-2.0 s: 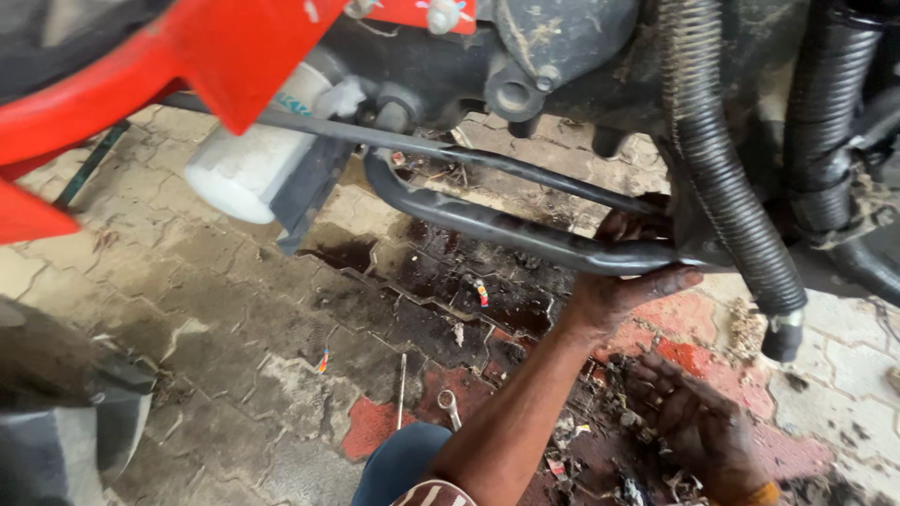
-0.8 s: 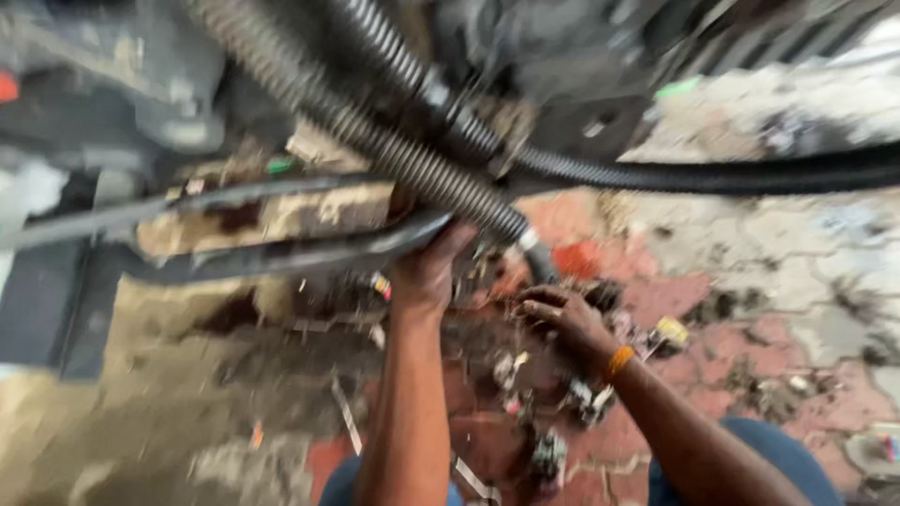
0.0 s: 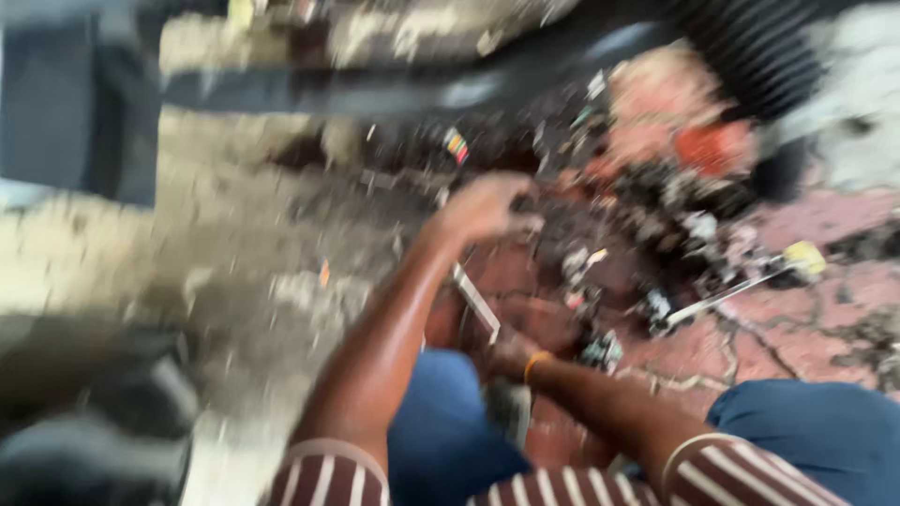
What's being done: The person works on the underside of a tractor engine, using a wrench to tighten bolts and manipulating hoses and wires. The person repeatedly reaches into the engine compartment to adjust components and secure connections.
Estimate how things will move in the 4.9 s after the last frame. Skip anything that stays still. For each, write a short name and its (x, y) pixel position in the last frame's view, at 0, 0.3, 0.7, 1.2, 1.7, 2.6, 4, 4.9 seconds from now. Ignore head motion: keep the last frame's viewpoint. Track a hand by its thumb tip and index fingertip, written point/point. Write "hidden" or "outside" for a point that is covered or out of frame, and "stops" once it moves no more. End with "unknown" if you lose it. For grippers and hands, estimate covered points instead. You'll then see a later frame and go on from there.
metal combination pliers: hidden (503, 339) (592, 296) (883, 152) outside outside (817, 17) outside
left hand: (537, 227)/(532, 197) (559, 225)/(558, 188) (771, 358)/(838, 278) unknown
right hand: (486, 367)/(481, 364) (525, 350)/(516, 343) (615, 270)/(613, 249) (832, 237)/(834, 173) outside outside (740, 244)/(750, 83) outside/(835, 72)

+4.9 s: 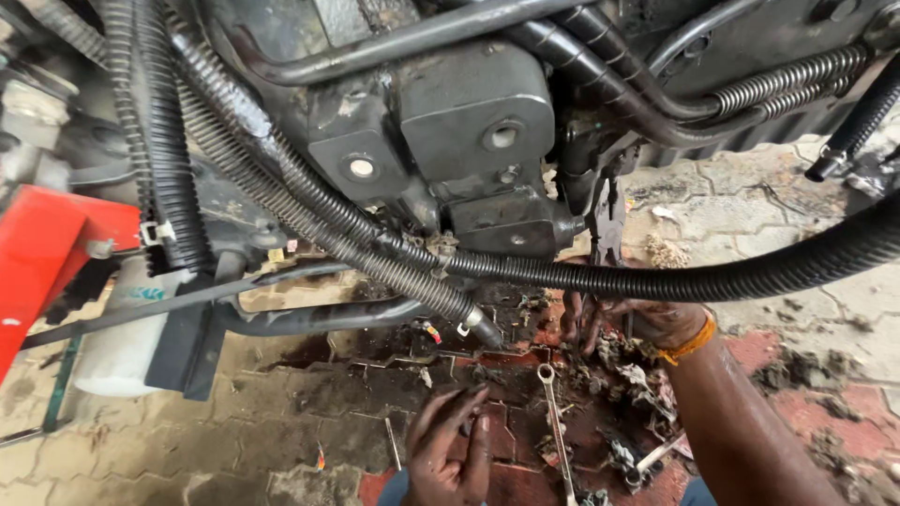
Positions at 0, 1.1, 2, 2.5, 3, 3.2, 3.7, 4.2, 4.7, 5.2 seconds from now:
metal combination pliers: (606, 236) (618, 218) (617, 208) (607, 217) (608, 208) stops
left hand: (483, 415)/(479, 385) (618, 292)/(586, 247) (635, 236)/(624, 234) (632, 247)/(621, 241) (629, 238)/(612, 228) (628, 237)/(619, 238) (646, 258)/(624, 260) (635, 233)/(614, 245) (635, 218)/(614, 245) (634, 223)/(620, 243)
right hand: (611, 304)/(574, 292) (600, 235)/(611, 230) (629, 229)/(612, 228) (584, 280)/(591, 227) (592, 274)/(601, 218) (600, 249)/(589, 242) (627, 242)/(608, 244) (586, 261)/(597, 247) (592, 239)/(592, 260) (565, 251)/(554, 247)

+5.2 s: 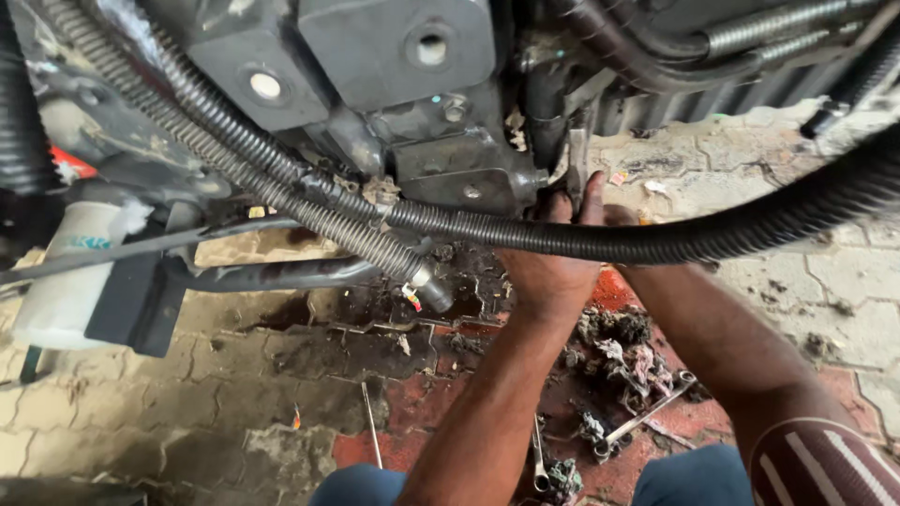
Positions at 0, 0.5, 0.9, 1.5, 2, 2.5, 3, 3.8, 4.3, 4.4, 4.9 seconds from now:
metal combination pliers: (577, 169) (588, 168) (592, 170) (596, 171) (601, 165) (601, 170) (608, 177) (655, 200) (632, 186) (648, 190) (602, 170)
left hand: (604, 183)/(590, 206) (620, 182)/(613, 202) (627, 203)/(599, 217) (621, 198)/(596, 221) (638, 187)/(601, 247) (625, 196)/(592, 239) (634, 202)/(606, 223) (562, 325)/(535, 276) (534, 339)/(520, 301) (538, 340)/(523, 303) (545, 345)/(532, 308)
right hand: (540, 216)/(530, 213) (593, 273)/(570, 240) (571, 303)/(560, 252) (546, 284)/(550, 244) (590, 281)/(576, 256) (561, 272)/(558, 237) (550, 275)/(559, 238) (629, 270)/(591, 253) (607, 240)/(571, 220) (612, 250)/(578, 226) (591, 249)/(551, 238)

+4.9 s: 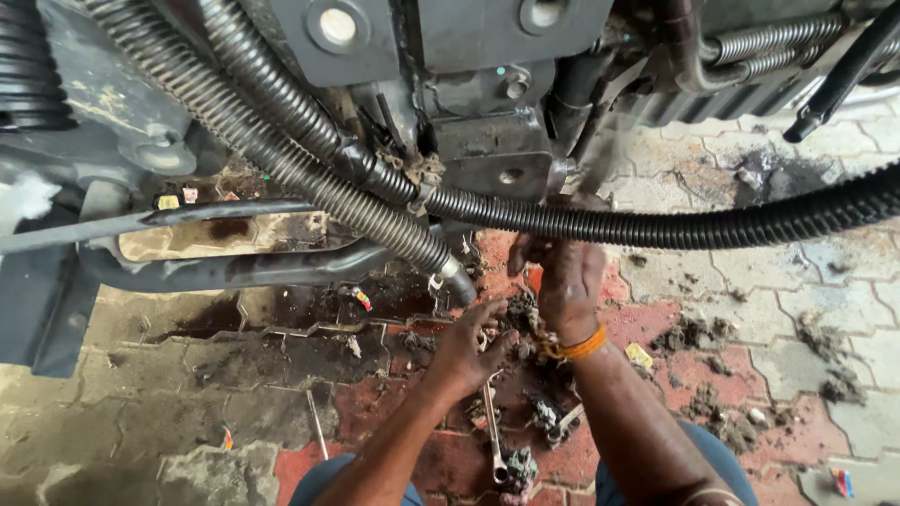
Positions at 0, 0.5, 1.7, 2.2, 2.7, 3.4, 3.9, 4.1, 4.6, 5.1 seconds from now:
metal combination pliers: (598, 166) (639, 158) (665, 115) (668, 119) (790, 133) (722, 98) (712, 95) (590, 263) (507, 378) (506, 430)
dirty pink and grey rag: (557, 360) (557, 360) (557, 360) (557, 360) (557, 360) (557, 360) (557, 360) (557, 360) (557, 360) (577, 350)
left hand: (518, 338)/(502, 302) (523, 331)/(504, 289) (541, 336)/(529, 293) (542, 336)/(533, 292) (645, 302)/(627, 245) (645, 185)/(586, 109) (626, 186)/(586, 111) (658, 247)/(627, 128) (462, 407)/(470, 352) (489, 426)/(508, 382)
right hand: (587, 241)/(543, 231) (621, 232)/(593, 192) (664, 197)/(714, 135) (682, 205)/(717, 150) (753, 183)/(802, 129) (640, 152)/(673, 37) (653, 131)/(694, 36) (669, 197)/(730, 134) (503, 401)/(510, 395) (586, 326)/(588, 336)

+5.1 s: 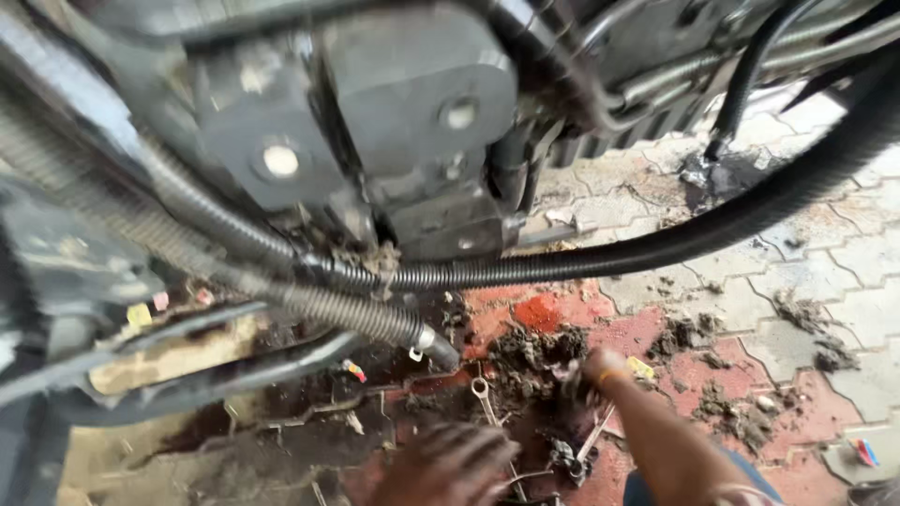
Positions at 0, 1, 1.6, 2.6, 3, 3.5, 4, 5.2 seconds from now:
dirty pink and grey rag: (577, 382) (617, 1) outside (633, 39) outside outside (772, 37) (564, 130)
left hand: (506, 489)/(515, 438) (567, 90)/outside (501, 38)/outside (487, 12)/outside (491, 0)/outside outside outside (548, 3)/outside
right hand: (580, 356)/(585, 365) (603, 76)/(599, 47) outside (690, 1)/outside (603, 50)/(612, 9) outside (721, 72)/(728, 16) (560, 166)/(545, 158)

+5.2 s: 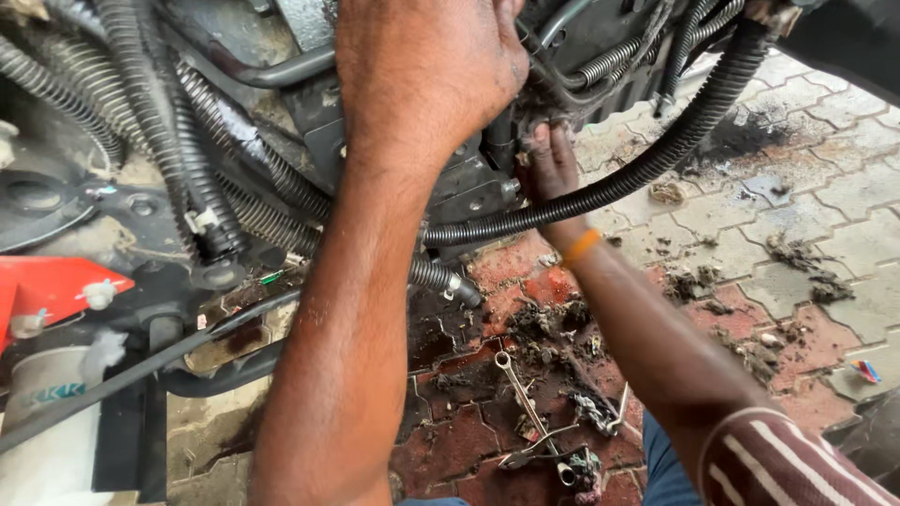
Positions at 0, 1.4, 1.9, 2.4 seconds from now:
dirty pink and grey rag: (541, 112) (839, 107) (573, 374) (674, 104)
right hand: (543, 142)/(529, 138) (875, 105)/(826, 104) (537, 327)/(545, 338) (732, 49)/(676, 72)

